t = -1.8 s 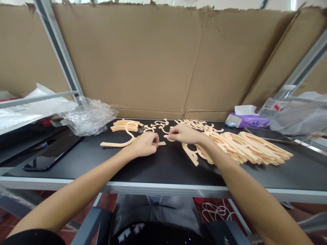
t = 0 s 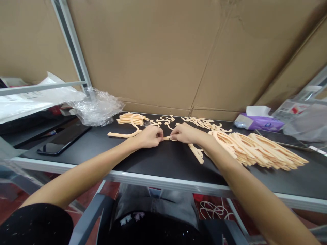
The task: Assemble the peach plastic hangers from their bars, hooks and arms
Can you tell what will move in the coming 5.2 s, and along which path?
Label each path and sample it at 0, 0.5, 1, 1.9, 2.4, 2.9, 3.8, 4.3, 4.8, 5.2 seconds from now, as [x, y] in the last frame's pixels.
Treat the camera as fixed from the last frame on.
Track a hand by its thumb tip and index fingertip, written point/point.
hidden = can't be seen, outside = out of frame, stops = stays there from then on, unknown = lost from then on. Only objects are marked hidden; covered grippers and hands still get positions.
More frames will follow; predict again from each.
peach notched hanger arm: [171, 138] [169, 138] [169, 137] [167, 135] [172, 135] [177, 136] [175, 137] stops
peach notched hanger arm: hidden hidden hidden hidden hidden hidden [184, 119] [186, 120] [175, 107] [156, 114]
left hand: [159, 138]/[162, 140] [159, 138]/[160, 140] [160, 136]/[159, 138] [158, 135]/[158, 136] [158, 135]/[158, 136] [160, 136]/[159, 138] [157, 136]/[162, 138] [158, 139]/[163, 139] [162, 125]/[163, 127] [158, 111]/[159, 118]
right hand: [173, 137]/[173, 143] [170, 136]/[171, 142] [169, 136]/[171, 141] [168, 135]/[169, 140] [178, 120]/[174, 121] [189, 121]/[183, 122] [184, 122]/[182, 120] [186, 122]/[189, 121] [175, 110]/[175, 111] [157, 116]/[153, 118]

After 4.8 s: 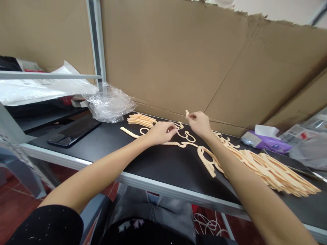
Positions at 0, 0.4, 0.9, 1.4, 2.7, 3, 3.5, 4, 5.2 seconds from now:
peach hanger body with hook and bars: [146, 136] [146, 136] [148, 138] [153, 140] [154, 131] stops
peach notched hanger arm: [186, 144] [187, 144] [189, 144] [186, 145] [186, 134] [187, 135] [185, 134] [185, 132] [186, 135]
peach notched hanger arm: [188, 114] [172, 119] [125, 110] [124, 121] [120, 131] [120, 132] [120, 133] stops
left hand: [176, 131]/[176, 132] [175, 117]/[174, 124] [131, 108]/[132, 110] [126, 121]/[127, 124] [121, 131]/[122, 132] [121, 132]/[122, 133] stops
right hand: [188, 118]/[187, 118] [173, 121]/[168, 123] [151, 134]/[147, 134] [125, 130]/[129, 134] [128, 134]/[129, 135] [129, 134]/[130, 135] [128, 135]/[130, 137] stops

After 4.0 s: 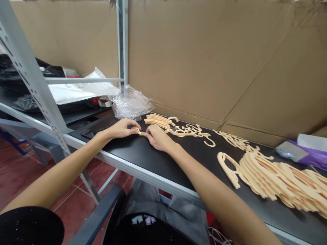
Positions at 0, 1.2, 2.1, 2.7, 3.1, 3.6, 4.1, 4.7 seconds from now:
peach notched hanger arm: [204, 135] [205, 138] [203, 136] [205, 139] [207, 142] [206, 139] stops
right hand: [145, 134]/[146, 136] [145, 134]/[144, 136] [145, 134]/[145, 137] [146, 134]/[145, 137] [146, 134]/[145, 137] [146, 134]/[143, 136] [145, 134]/[144, 136] [152, 137]/[151, 138]

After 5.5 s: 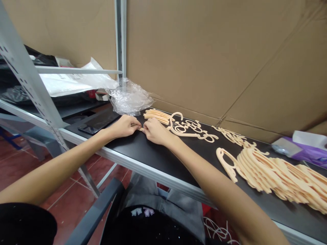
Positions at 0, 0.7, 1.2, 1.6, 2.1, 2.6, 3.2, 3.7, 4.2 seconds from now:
peach notched hanger arm: [206, 135] [213, 145] [209, 139] [207, 135] [208, 135] [208, 135] [211, 139] [211, 139] [205, 133]
peach notched hanger arm: [139, 128] [140, 127] [139, 128] [130, 118] [136, 124] [138, 125] [139, 128] stops
left hand: [138, 126]/[141, 129] [138, 127]/[141, 129] [139, 127]/[140, 128] [137, 120]/[135, 121] [138, 125]/[136, 124] [139, 126]/[138, 127] [137, 128]/[134, 132] [138, 128]/[135, 132] [140, 129]/[132, 134]

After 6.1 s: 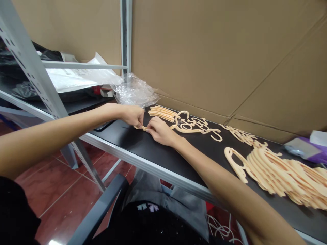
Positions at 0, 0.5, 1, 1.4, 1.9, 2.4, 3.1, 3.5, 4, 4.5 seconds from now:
peach hanger body with hook and bars: [176, 126] [178, 126] [178, 127] [178, 122] [177, 114] [182, 111] [185, 128] stops
peach notched hanger arm: [209, 130] [215, 132] [214, 132] [215, 131] [217, 133] [220, 136] [226, 146] [230, 154] stops
peach notched hanger arm: [139, 127] [144, 127] [145, 126] [143, 123] [142, 120] [148, 116] [147, 124] stops
left hand: [139, 127]/[135, 130] [140, 127]/[137, 133] [142, 126]/[139, 131] [143, 124]/[140, 129] [143, 121]/[141, 124] [147, 119]/[145, 117] [163, 138]/[163, 132] [171, 161]/[172, 144] stops
right hand: [146, 129]/[150, 133] [148, 129]/[151, 131] [148, 127]/[146, 131] [149, 124]/[149, 125] [198, 128]/[199, 119] [210, 134]/[207, 134] [209, 148]/[204, 141] [197, 173]/[200, 155] stops

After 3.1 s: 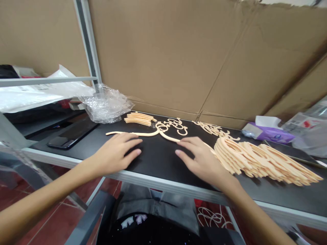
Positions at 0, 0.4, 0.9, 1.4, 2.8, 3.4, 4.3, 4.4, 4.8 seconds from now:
peach hanger body with hook and bars: [159, 131] [159, 131] [159, 131] [159, 131] [158, 132] [158, 117] [137, 110] [138, 111] [146, 113]
peach notched hanger arm: [191, 143] [194, 149] [194, 149] [194, 149] [201, 146] [200, 139] [181, 117] [183, 116] [170, 123]
peach notched hanger arm: [118, 133] [118, 133] [118, 133] [118, 133] [119, 134] [118, 129] [96, 134] [97, 134] [92, 124]
left hand: [136, 146]/[138, 140] [146, 167]/[147, 150] [147, 167]/[147, 150] [147, 167]/[148, 150] [159, 142]/[155, 146] [167, 129]/[168, 131] [149, 111]/[153, 118] [150, 111]/[154, 120] [156, 116]/[157, 127]
right hand: [179, 146]/[175, 141] [172, 173]/[175, 155] [172, 172]/[175, 155] [171, 172]/[175, 154] [166, 138]/[167, 140] [169, 129]/[164, 128] [166, 130]/[173, 120] [166, 130]/[174, 119] [161, 134]/[167, 116]

